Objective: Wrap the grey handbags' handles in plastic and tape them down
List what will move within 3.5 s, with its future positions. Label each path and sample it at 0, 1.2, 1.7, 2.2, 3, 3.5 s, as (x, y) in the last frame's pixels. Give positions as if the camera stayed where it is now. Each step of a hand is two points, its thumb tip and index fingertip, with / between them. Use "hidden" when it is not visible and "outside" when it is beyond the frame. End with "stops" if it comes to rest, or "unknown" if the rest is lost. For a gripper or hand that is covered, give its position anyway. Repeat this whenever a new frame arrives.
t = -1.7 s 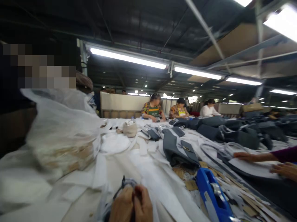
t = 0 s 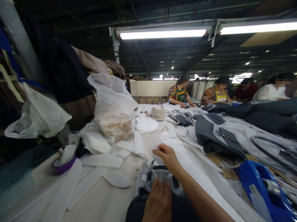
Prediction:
dark grey handbag with wrapped handles: (160, 200) outside outside outside outside outside
clear plastic wrapping strip: (156, 162) (166, 218) (166, 215) stops
left hand: (165, 196)/(170, 183) (151, 218)/(166, 205) outside outside outside outside
right hand: (154, 151)/(157, 154) outside outside outside outside outside

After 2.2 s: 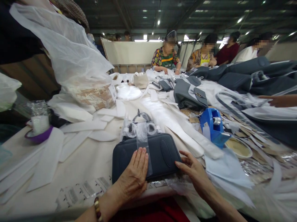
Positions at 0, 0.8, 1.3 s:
right hand: (177, 160)/(178, 151) (173, 175)/(168, 177) (154, 191)/(149, 199)

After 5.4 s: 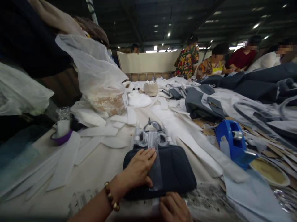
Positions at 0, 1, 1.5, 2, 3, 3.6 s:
left hand: (151, 190)/(157, 154) (149, 187)/(158, 154) (147, 184)/(159, 157) (145, 182)/(158, 157) (151, 183)/(159, 155) (150, 176)/(159, 156)
right hand: (161, 208)/(159, 208) (162, 218)/outside unknown

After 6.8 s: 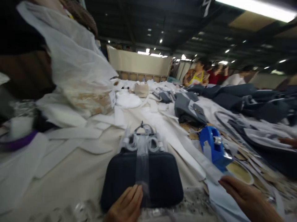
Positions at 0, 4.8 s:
right hand: (220, 185)/(221, 191) (173, 221)/outside

